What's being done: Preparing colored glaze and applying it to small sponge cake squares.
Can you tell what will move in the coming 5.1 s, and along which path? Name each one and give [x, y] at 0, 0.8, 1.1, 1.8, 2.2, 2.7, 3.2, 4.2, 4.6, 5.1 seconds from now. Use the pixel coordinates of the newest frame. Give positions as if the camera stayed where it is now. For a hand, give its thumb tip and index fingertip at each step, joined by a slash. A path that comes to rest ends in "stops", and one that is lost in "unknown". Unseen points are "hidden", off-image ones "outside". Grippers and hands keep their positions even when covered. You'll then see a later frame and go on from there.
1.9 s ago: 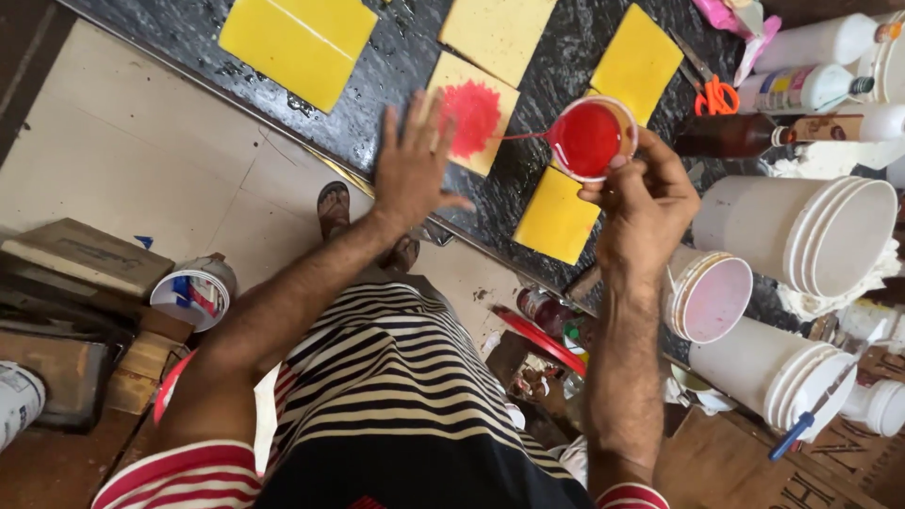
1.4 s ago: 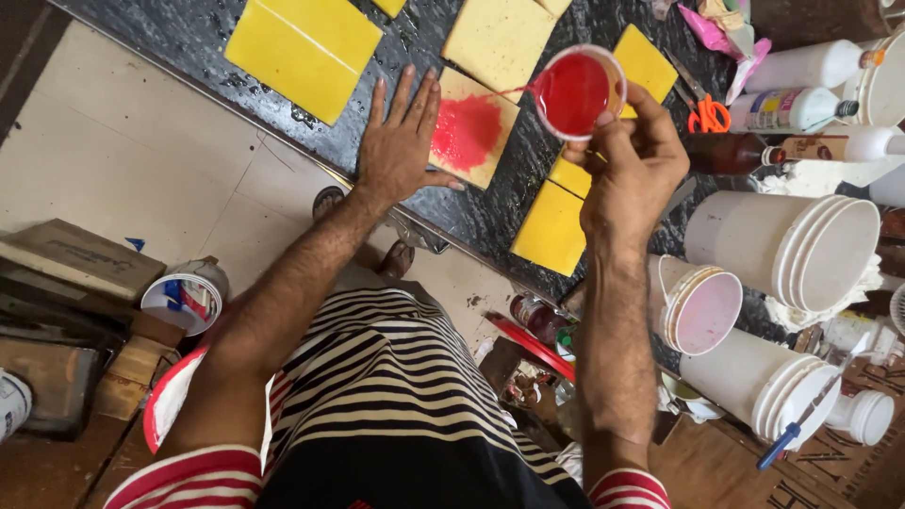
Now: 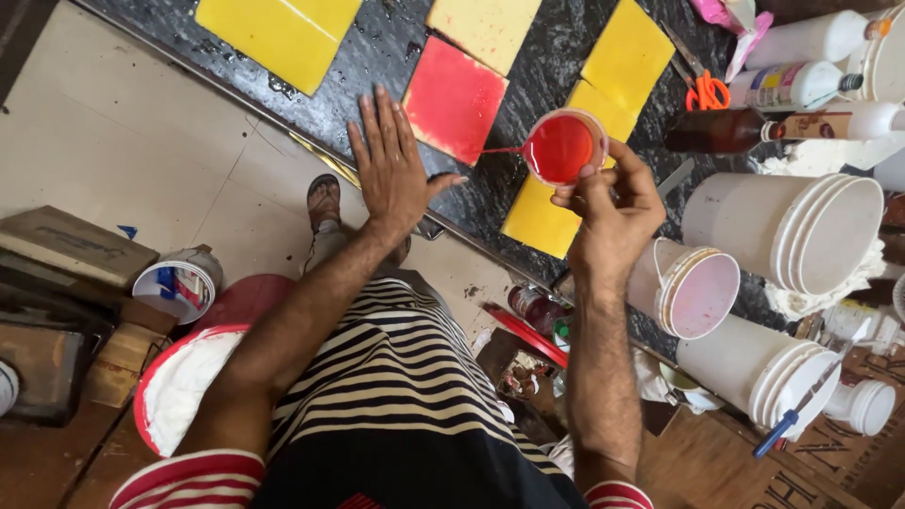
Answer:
small clear plastic cup: [566, 148] [618, 31] outside outside outside outside outside outside outside outside
left hand: [466, 181]/[390, 104] [483, 103]/outside [499, 81]/outside [498, 128]/[496, 12] [497, 47]/outside [510, 60]/outside [498, 144]/[496, 35] [521, 115]/[486, 4] [521, 108]/outside [495, 109]/outside
right hand: [592, 170]/[601, 141] [642, 55]/[659, 25] outside outside outside outside outside [655, 3]/outside outside [630, 16]/outside

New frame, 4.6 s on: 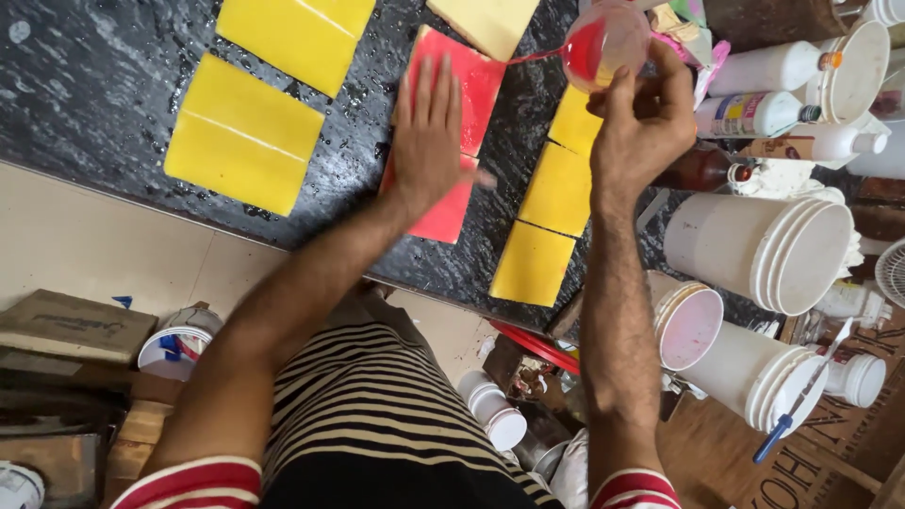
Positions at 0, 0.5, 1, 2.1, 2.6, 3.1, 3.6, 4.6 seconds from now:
small clear plastic cup: [605, 47] [558, 127] [544, 32] [552, 155] [501, 210] [507, 194] [671, 436] [595, 377]
small stained white glaze bucket with handle: [683, 321] [683, 321] [683, 321] [683, 321] [683, 321] [683, 321] [683, 321] [685, 341]
left hand: [489, 193]/[457, 80] [463, 200]/[420, 93] [466, 179]/[407, 69] [459, 237]/[431, 130] [431, 248]/[387, 154] [440, 249]/[385, 158] [560, 329]/[541, 265] [608, 361]/[663, 327]
right hand: [625, 71]/[647, 44] [584, 144]/[601, 121] [564, 55]/[585, 33] [562, 178]/[579, 183] [511, 232]/[527, 236] [532, 238]/[539, 244] [659, 447]/[667, 458] [602, 393]/[609, 381]

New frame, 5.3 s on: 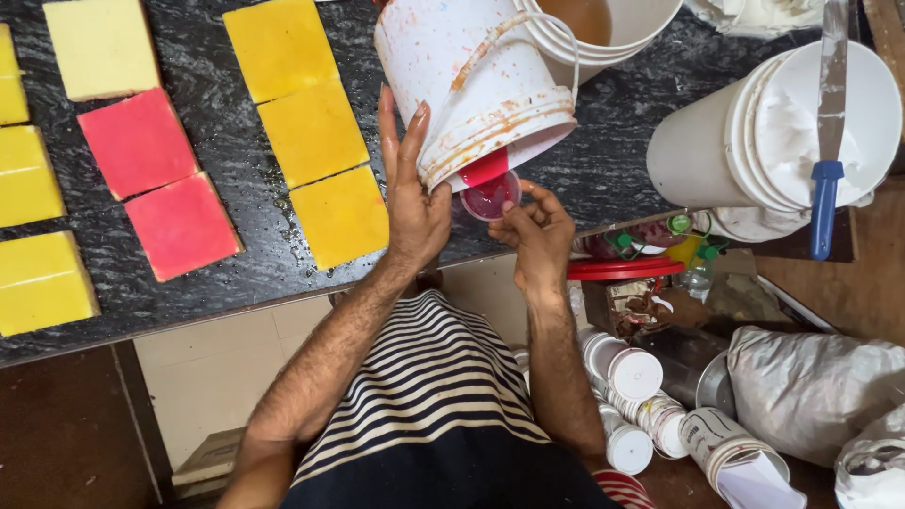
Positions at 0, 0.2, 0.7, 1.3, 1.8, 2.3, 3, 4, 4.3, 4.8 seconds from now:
small clear plastic cup: [489, 194] [490, 195] [491, 194] [497, 200] [548, 218] [421, 99] outside outside outside outside
small stained white glaze bucket with handle: [474, 88] [475, 87] [476, 88] [464, 92] [488, 129] [615, 29] stops
left hand: [436, 177]/[428, 108] [439, 175]/[428, 106] [442, 167]/[428, 108] [431, 176]/[397, 93] [463, 170]/[432, 127] [308, 126]/[287, 103] [163, 59]/outside [158, 32]/outside [158, 59]/[60, 5] [146, 39]/outside
right hand: [508, 203]/[516, 184] [509, 202]/[515, 184] [510, 203]/[516, 184] [517, 210]/[524, 191] [573, 233]/[579, 208] [452, 104]/[450, 69] outside outside outside outside

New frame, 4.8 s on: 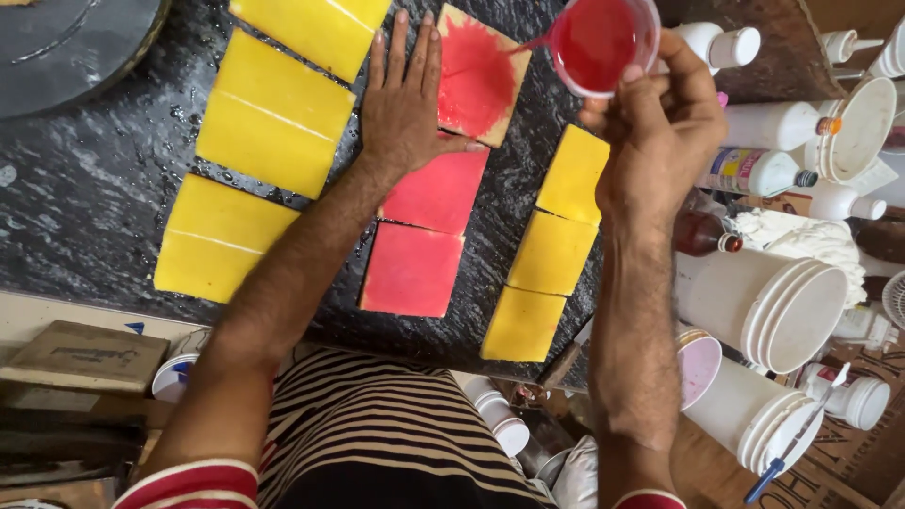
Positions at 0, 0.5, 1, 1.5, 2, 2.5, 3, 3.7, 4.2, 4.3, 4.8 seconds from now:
small clear plastic cup: [604, 42] [615, 29] [649, 52] [619, 108] [579, 61] [622, 56] [599, 130] [534, 190] [543, 251] [524, 266] [488, 262]
left hand: [472, 149]/[429, 29] [479, 146]/[427, 26] [497, 194]/[487, 77] [467, 175]/[392, 70] [469, 172]/[402, 64] [487, 145]/[436, 38] [449, 257]/[418, 152] [420, 257]/[356, 151] [421, 309]/[384, 209] [408, 278]/[332, 182] [402, 265]/[314, 163]
right hand: [634, 68]/[648, 36] [653, 29]/[666, 5] [677, 58]/[700, 33] [643, 135]/[662, 106] [605, 85]/[628, 50] [657, 48]/[672, 33] [628, 159]/[647, 128] [559, 218]/[581, 188] [572, 277]/[596, 248] [554, 288]/[573, 260] [516, 289]/[535, 261]

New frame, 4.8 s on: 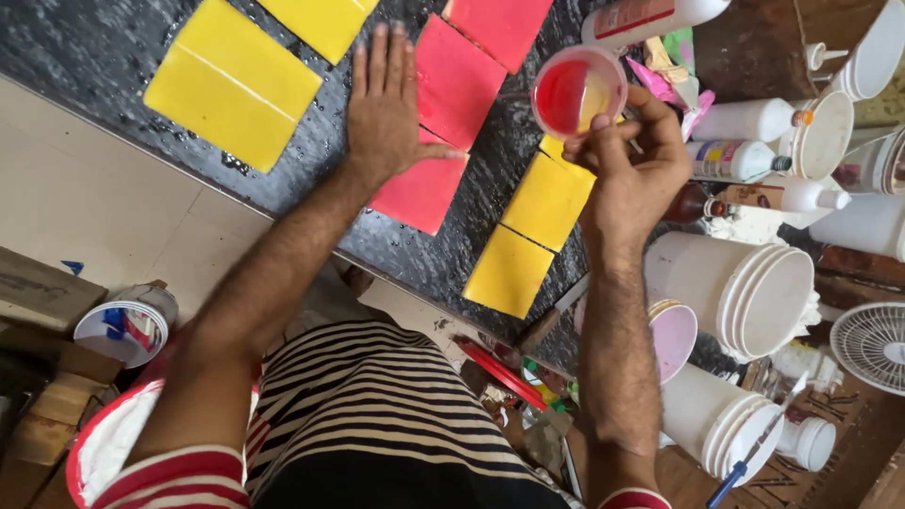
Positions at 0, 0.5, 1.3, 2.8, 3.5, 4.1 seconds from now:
small clear plastic cup: [578, 93] [549, 121] [523, 181] outside outside hidden
left hand: [462, 156]/[406, 44] [435, 195]/[395, 90] [450, 224]/[365, 156] [501, 214]/[487, 113] [484, 231]/[477, 136] [496, 224]/[478, 149]
right hand: [601, 117]/[620, 93] [572, 143]/[590, 116] [549, 197]/[566, 176] [682, 7]/[699, 3] outside outside

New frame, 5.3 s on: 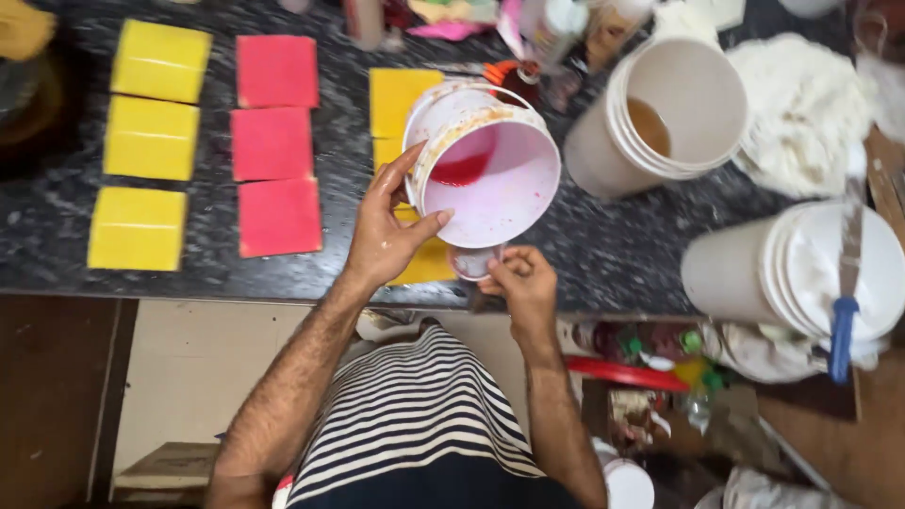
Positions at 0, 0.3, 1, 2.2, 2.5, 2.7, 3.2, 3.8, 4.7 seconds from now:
small clear plastic cup: [475, 260] [350, 197] [283, 154] hidden hidden hidden hidden hidden hidden
small stained white glaze bucket with handle: [481, 165] [287, 76] [185, 57] outside outside outside [255, 15] [251, 54] [270, 87]
left hand: [448, 218]/[422, 145] [290, 184]/[239, 109] [193, 169]/[138, 98] [68, 94]/[34, 50] [46, 99]/[2, 66] [32, 88]/[11, 71] [25, 130]/outside [22, 189]/outside [48, 234]/outside
right hand: [493, 263]/[502, 256] [371, 193]/[378, 180] [301, 146]/[305, 135] [306, 83]/[319, 75] [295, 86]/[308, 76] [309, 99]/[321, 90] [350, 142]/[361, 133] [353, 161]/[363, 150] [351, 171]/[360, 158]

